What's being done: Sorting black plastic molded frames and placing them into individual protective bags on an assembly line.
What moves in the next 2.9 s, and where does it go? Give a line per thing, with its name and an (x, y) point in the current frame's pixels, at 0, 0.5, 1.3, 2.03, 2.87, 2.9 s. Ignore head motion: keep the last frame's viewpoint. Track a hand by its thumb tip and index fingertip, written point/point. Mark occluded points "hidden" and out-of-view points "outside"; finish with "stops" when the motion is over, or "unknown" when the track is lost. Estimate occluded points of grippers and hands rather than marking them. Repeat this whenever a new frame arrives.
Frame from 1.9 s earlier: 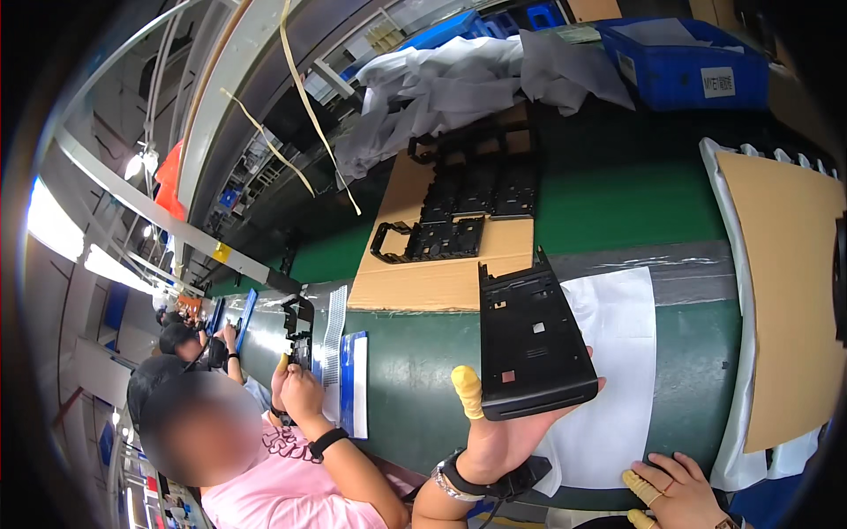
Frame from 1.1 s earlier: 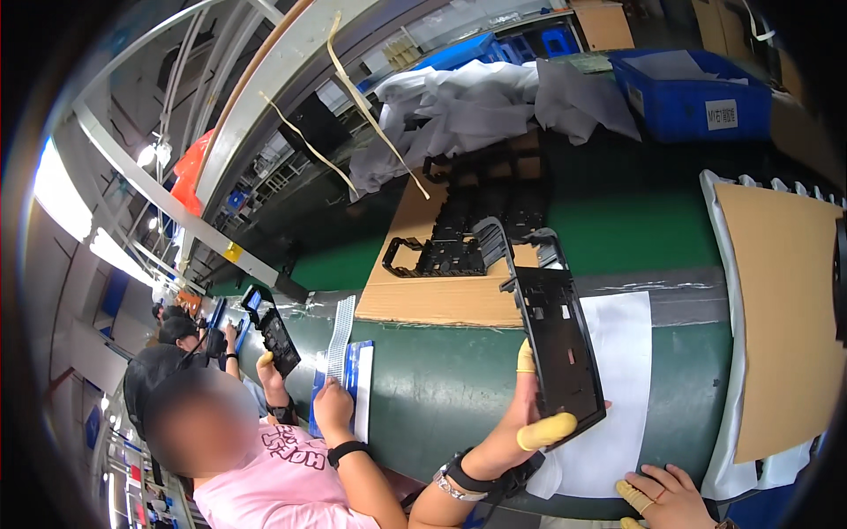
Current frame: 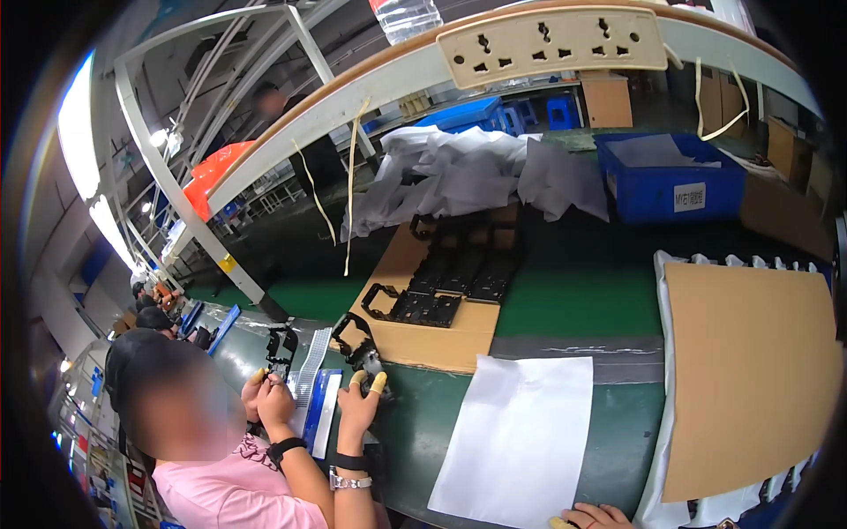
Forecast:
black plastic molded frame: (360, 349) (390, 344) (435, 304) stops
left hand: (385, 383)/(363, 372) (391, 368)/(386, 371) (534, 501)/(573, 456) (543, 493)/(578, 444) stops
right hand: outside/(559, 519) outside/(558, 520) outside (779, 480)/(774, 480) (791, 450)/(793, 433) (794, 450)/(799, 432)

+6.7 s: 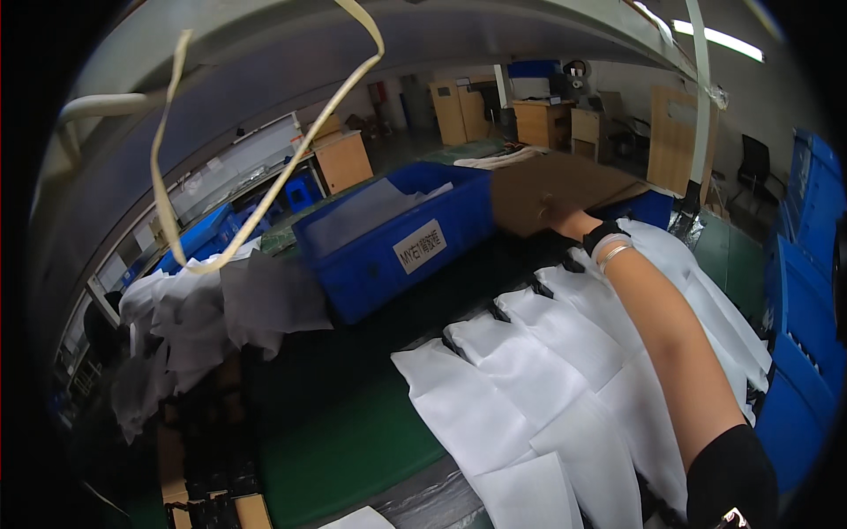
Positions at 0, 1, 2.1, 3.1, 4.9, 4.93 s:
white protective foam bag: (532, 500) (532, 500) (537, 508) outside outside outside

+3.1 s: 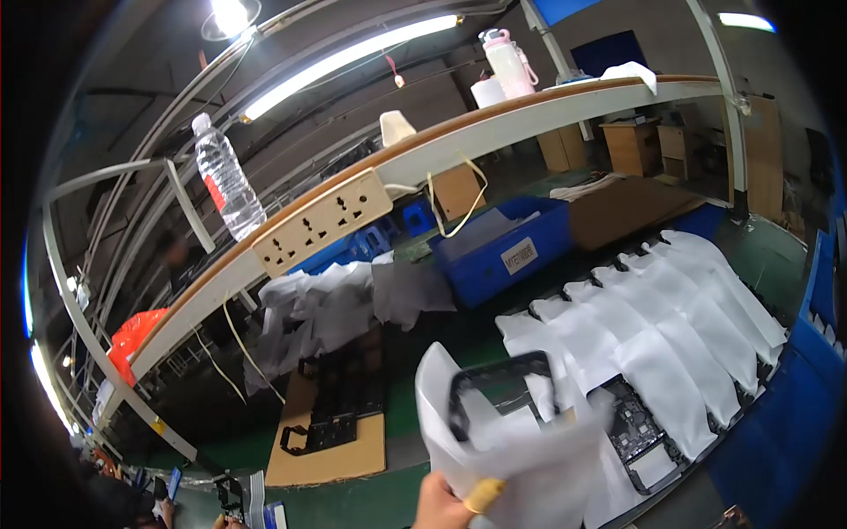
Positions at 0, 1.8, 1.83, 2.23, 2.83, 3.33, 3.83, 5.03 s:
black plastic molded frame: (500, 430) (498, 472) (490, 469) (452, 444) (444, 453) (411, 452) (393, 452) (342, 438)
white protective foam bag: (523, 463) (459, 480) stops
left hand: (491, 480)/(483, 459) (506, 522)/(472, 471) (500, 518)/(471, 469) (460, 509)/(432, 475) (426, 495)/(431, 465) (369, 460)/(410, 445) (398, 473)/(438, 485) (342, 450)/(331, 439)
right hand: outside/(511, 526) outside/(529, 517) outside/(527, 517) outside/(528, 523) outside/(527, 513) outside/(530, 519) outside/(524, 517) outside

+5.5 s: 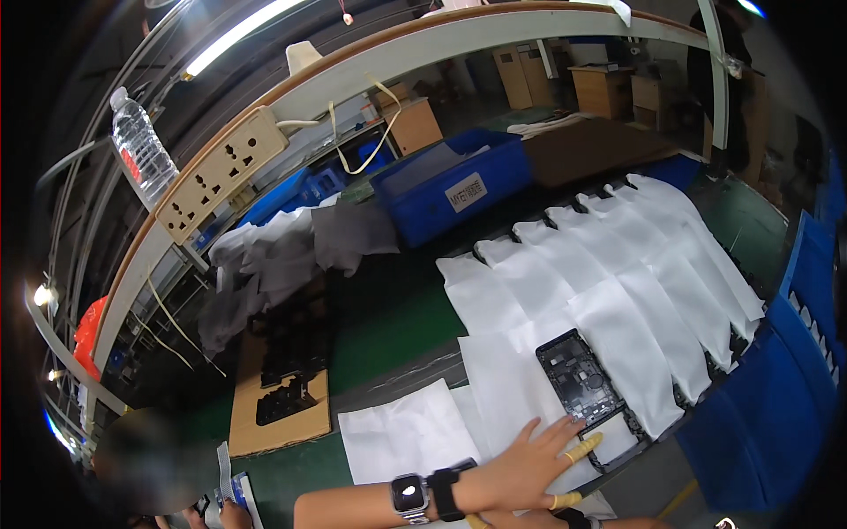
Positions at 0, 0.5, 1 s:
black plastic molded frame: (584, 390) (566, 390) (442, 470)
white protective foam bag: (516, 390) (501, 389) (408, 448)
left hand: (553, 491)/(597, 434) (554, 458)/(577, 442) outside/(435, 514)

